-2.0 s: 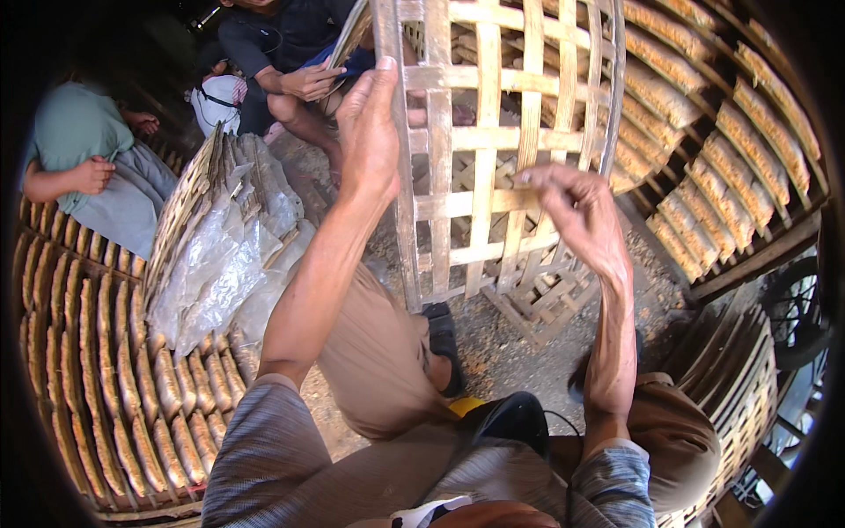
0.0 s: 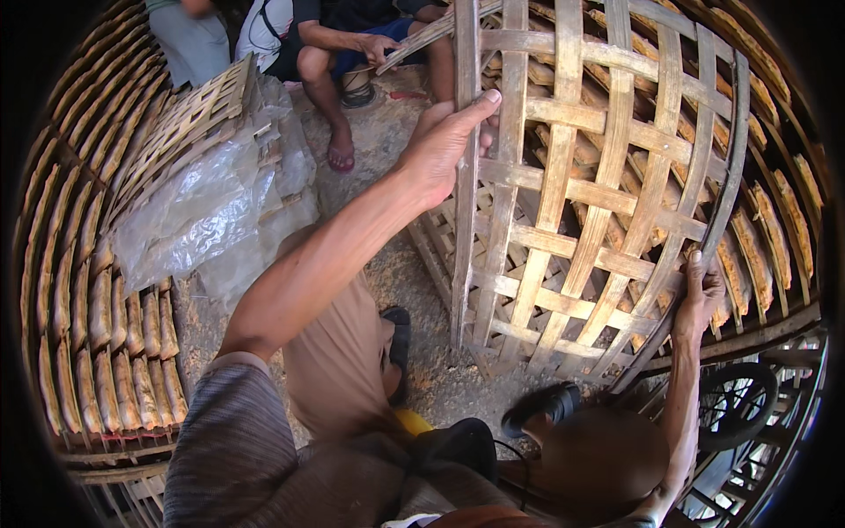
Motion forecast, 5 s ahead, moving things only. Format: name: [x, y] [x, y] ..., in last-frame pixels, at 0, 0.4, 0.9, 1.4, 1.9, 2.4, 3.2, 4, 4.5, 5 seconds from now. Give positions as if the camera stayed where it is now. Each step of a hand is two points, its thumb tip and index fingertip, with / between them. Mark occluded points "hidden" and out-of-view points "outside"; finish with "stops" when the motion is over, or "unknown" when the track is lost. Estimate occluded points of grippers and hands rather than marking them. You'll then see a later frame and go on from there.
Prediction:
woven bamboo lattice tray: [601, 191] [602, 197] [576, 233] [526, 268] [501, 265] [549, 212] [547, 228] [563, 243] [571, 255] [576, 260]
left hand: [500, 102]/[504, 107] [505, 180]/[504, 167] [491, 195]/[483, 186] [451, 238]/[435, 222] [438, 173]/[445, 176] [472, 170]/[456, 175] [499, 160]/[492, 164] [550, 141]/[546, 165] [588, 163]/[578, 180] [598, 171]/[593, 183]
right hand: [694, 254]/[684, 255] [699, 253]/[688, 259] [683, 237]/[670, 241] [648, 228]/[631, 230] [598, 243]/[583, 247] [645, 243]/[625, 258] [633, 264]/[624, 289] [611, 247]/[602, 228] [586, 230]/[591, 229] [583, 224]/[586, 224]

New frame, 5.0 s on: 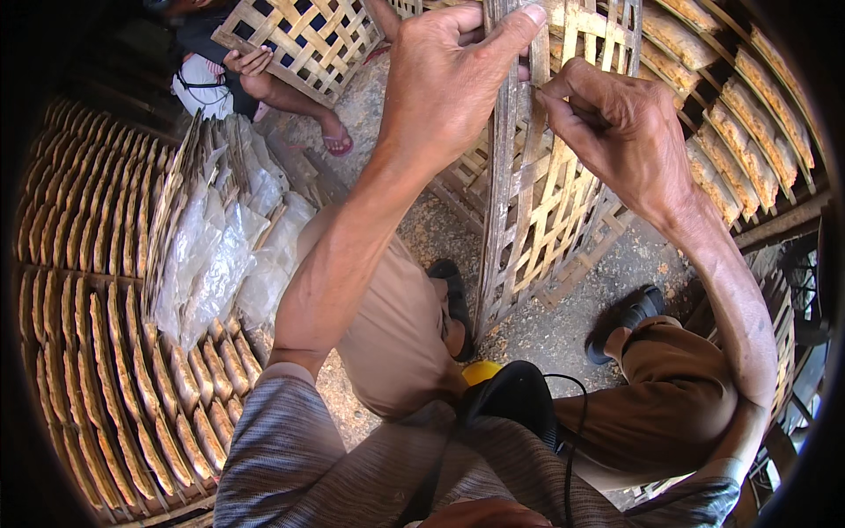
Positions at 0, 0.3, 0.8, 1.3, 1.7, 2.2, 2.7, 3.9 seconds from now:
woven bamboo lattice tray: [561, 152] [552, 153] [565, 134] [566, 136] [564, 138] [564, 133] [573, 131] [561, 127]
left hand: [522, 25]/[535, 44] [512, 21]/[526, 41] [495, 27]/[509, 49] [491, 18]/[511, 37] [483, 20]/[500, 40] [474, 21]/[492, 36] [472, 26]/[490, 44] outside
right hand: [553, 101]/[557, 99] [548, 110]/[543, 111] [521, 132]/[528, 127] [512, 105]/[530, 103] [501, 112]/[512, 101] [496, 145]/[506, 129] [496, 139]/[501, 133] [473, 38]/[459, 37]

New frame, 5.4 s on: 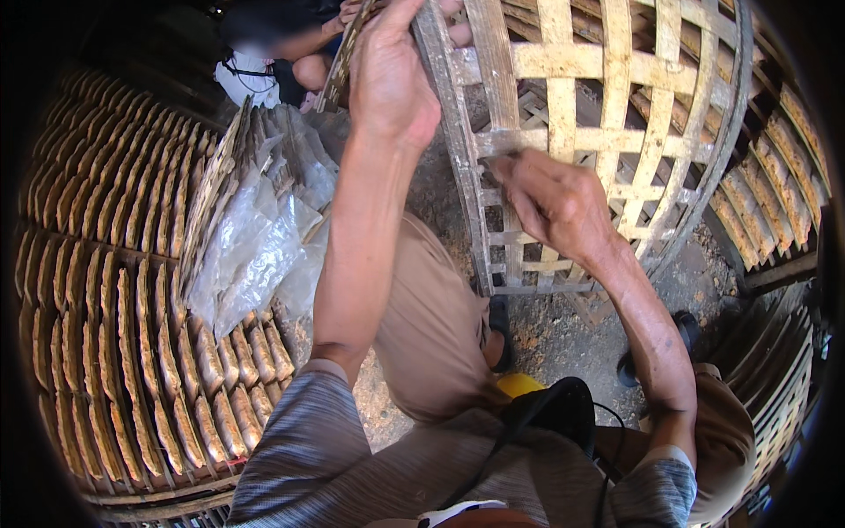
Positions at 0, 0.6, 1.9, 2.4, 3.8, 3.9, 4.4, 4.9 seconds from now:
woven bamboo lattice tray: [588, 119] [573, 122] [511, 115] [514, 112] [510, 115] [505, 116] [532, 128] [585, 90]
left hand: outside outside [349, 9]/[377, 2] [357, 10]/outside [371, 15]/[394, 2] [368, 10]/outside [326, 14]/[359, 2] [316, 16]/outside
right hand: [510, 174]/[501, 168] [516, 190]/[506, 191] [529, 238]/[528, 238] [520, 248]/[538, 251] [563, 176]/[553, 180] [563, 187]/[545, 181] [662, 108]/[698, 106] [737, 95]/[724, 97]

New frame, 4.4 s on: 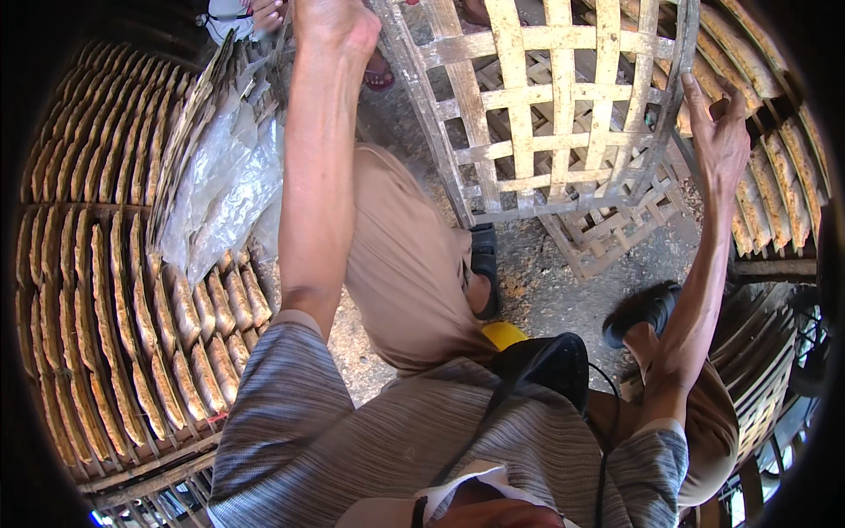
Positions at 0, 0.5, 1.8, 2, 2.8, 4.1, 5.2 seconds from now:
woven bamboo lattice tray: [552, 66] [606, 43] outside outside outside outside outside
right hand: [685, 77]/[719, 86] [763, 89]/[748, 86] [503, 1]/outside outside [522, 88]/[509, 82] [504, 87]/[485, 68] [490, 91]/[489, 85]

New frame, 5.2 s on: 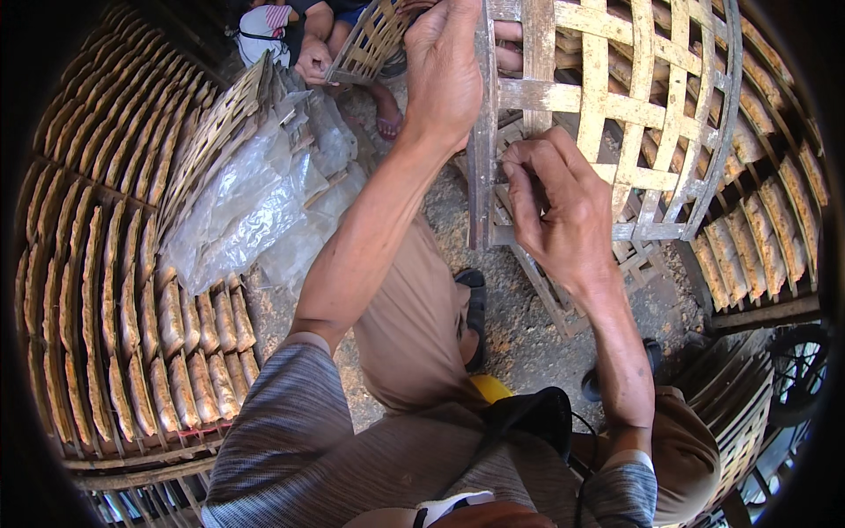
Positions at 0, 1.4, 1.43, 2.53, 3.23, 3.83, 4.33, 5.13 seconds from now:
woven bamboo lattice tray: [607, 73] [613, 32] [614, 32] [700, 188] [695, 176] [682, 162] [689, 164] [694, 164]
left hand: outside/[506, 2] [426, 19]/[481, 36] [428, 18]/[484, 35] [613, 89]/[610, 104] [585, 52]/[609, 69] [570, 44]/[592, 62] [586, 54]/[607, 68] [590, 66]/[608, 92]
right hand: [515, 166]/[516, 161] [765, 140]/[756, 145] [764, 140]/[752, 144] unknown

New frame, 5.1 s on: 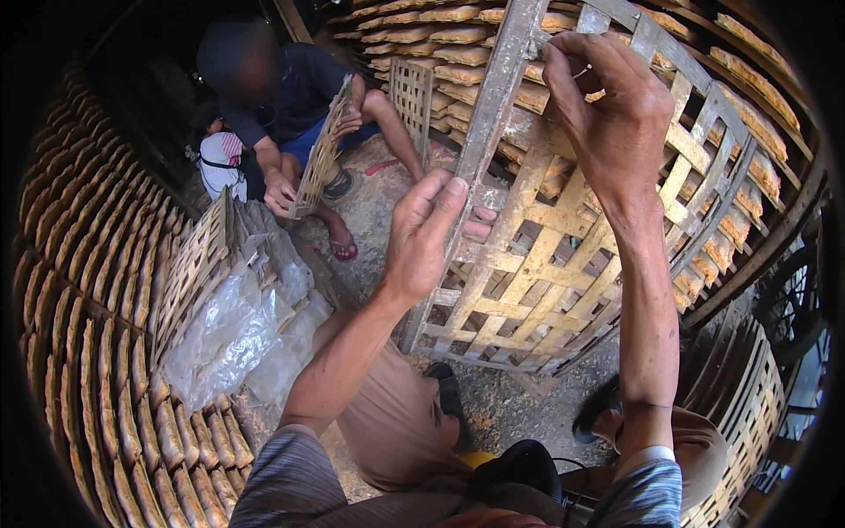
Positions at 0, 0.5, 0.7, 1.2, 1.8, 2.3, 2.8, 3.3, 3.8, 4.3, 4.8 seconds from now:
woven bamboo lattice tray: [568, 218] [568, 217] [568, 219] [572, 216] [575, 223] [574, 222] [591, 218] [585, 216] [579, 218] [575, 221] [562, 214]
left hand: [457, 180]/[482, 191] [457, 181]/[480, 189] [454, 181]/[477, 192] [454, 176]/[477, 185] [457, 180]/[480, 194] [460, 182]/[482, 198] [468, 192]/[486, 208] [464, 188]/[484, 199] [464, 188]/[482, 201] [460, 185]/[480, 201] [455, 180]/[477, 192]
right hand: [551, 58]/[551, 46] [532, 97]/[535, 86] [522, 117]/[524, 110] [496, 172]/[502, 171] [579, 26]/[572, 29] [558, 67]/[559, 60] [640, 7]/[638, 11] [576, 68]/[580, 51] [575, 71]/[583, 68] [554, 97]/[559, 95] [530, 137]/[529, 127]

